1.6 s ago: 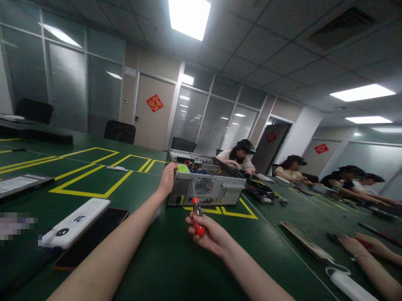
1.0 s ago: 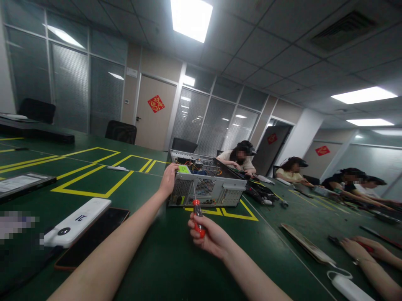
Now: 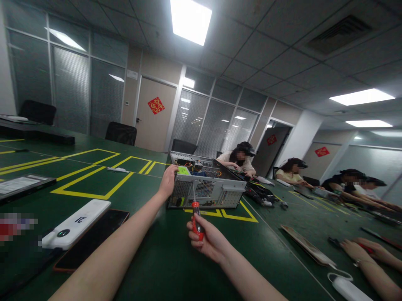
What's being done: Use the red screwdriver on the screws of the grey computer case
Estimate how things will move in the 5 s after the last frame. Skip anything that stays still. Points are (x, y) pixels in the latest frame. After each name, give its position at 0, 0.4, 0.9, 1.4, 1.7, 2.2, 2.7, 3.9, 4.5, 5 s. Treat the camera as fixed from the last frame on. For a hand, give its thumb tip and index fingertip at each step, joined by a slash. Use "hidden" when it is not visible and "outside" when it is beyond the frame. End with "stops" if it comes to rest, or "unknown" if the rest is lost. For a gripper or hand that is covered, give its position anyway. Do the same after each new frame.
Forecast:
right hand: (194, 212)/(193, 220) (194, 213)/(193, 219) (193, 216)/(192, 220) (191, 217)/(190, 220) (190, 219)/(189, 222) (193, 217)/(193, 219) (190, 221)/(190, 222) (191, 218)/(190, 221) stops

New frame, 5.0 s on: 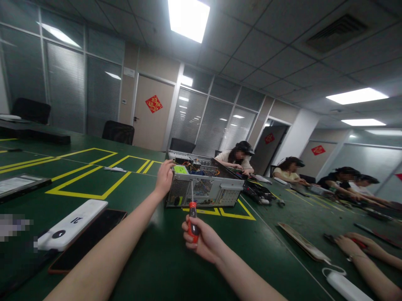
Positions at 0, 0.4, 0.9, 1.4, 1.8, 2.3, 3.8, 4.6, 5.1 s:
red and black screwdriver: (193, 214) (200, 207) (206, 206) (163, 247) (167, 242) (209, 225) (190, 239) stops
small metal screw: hidden hidden (167, 253) hidden hidden hidden (174, 202) (174, 199) (177, 199)
left hand: (170, 167)/(174, 166) (191, 161)/(201, 170) (191, 168)/(194, 173) (169, 143)/(173, 149) (173, 137)/(177, 147) (152, 275)/(161, 259) (175, 197)/(174, 198) (173, 196)/(175, 197) (167, 189)/(173, 189)
right hand: (190, 217)/(189, 219) (197, 213)/(195, 213) (199, 210)/(200, 209) (150, 261)/(145, 257) (155, 255)/(156, 251) (201, 229)/(201, 233) (182, 256)/(188, 255) (183, 262)/(188, 262) (185, 262)/(188, 260)

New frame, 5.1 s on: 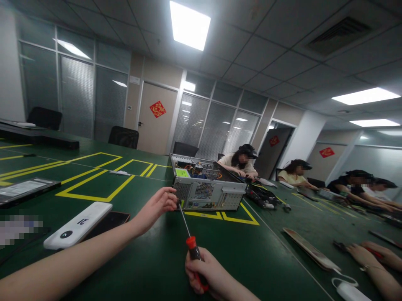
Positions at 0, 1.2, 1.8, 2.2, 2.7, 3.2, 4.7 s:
red and black screwdriver: (192, 245) (197, 218) (197, 217) (198, 217) (203, 215) stops
left hand: (169, 193)/(175, 192) (175, 178)/(179, 175) stops
right hand: (186, 266)/(189, 264) (191, 224)/(193, 226) (190, 223)/(193, 226) (190, 219)/(194, 224) (204, 210)/(199, 214) (204, 213)/(200, 218) (204, 215)/(196, 218)

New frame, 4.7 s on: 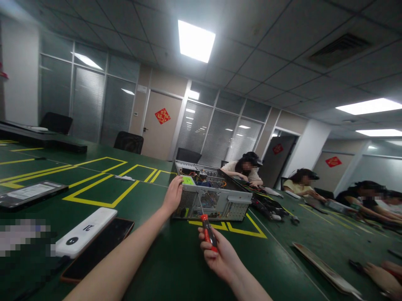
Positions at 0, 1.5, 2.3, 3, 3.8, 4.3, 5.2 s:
red and black screwdriver: (206, 224) (205, 223) (207, 223) (207, 224) (183, 248) (188, 249) (182, 246)
right hand: (209, 225)/(201, 227) (208, 224)/(199, 227) (207, 225)/(207, 230) (209, 223)/(206, 228) (187, 244)/(180, 255) (189, 246)/(184, 255) (184, 243)/(179, 253)

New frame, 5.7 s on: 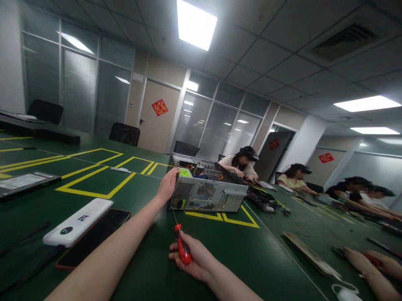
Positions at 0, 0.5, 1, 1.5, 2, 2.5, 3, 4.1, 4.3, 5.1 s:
red and black screwdriver: (179, 234) (174, 235) (179, 233) (175, 232) (176, 236) (179, 233) (171, 236) (178, 232) stops
right hand: (182, 230)/(175, 240) (179, 253)/(173, 238) (178, 235)/(176, 242) (177, 241)/(171, 238) (180, 244)/(173, 240) (179, 238)/(176, 244) (175, 260)/(170, 246) (179, 242)/(171, 244) (177, 245)/(174, 244) (187, 232)/(178, 239)

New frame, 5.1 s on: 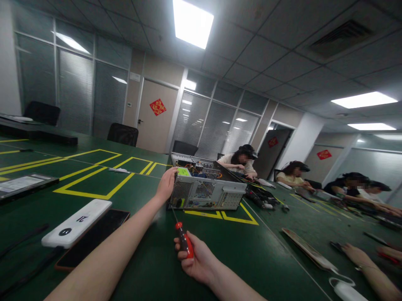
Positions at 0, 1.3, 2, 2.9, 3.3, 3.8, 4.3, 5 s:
right hand: (186, 230)/(177, 238) (183, 233)/(174, 236) (180, 233)/(176, 237) (177, 238)/(180, 230) (183, 234)/(180, 237) (180, 239)/(182, 232) (185, 238)/(182, 225) (191, 226)/(183, 230)

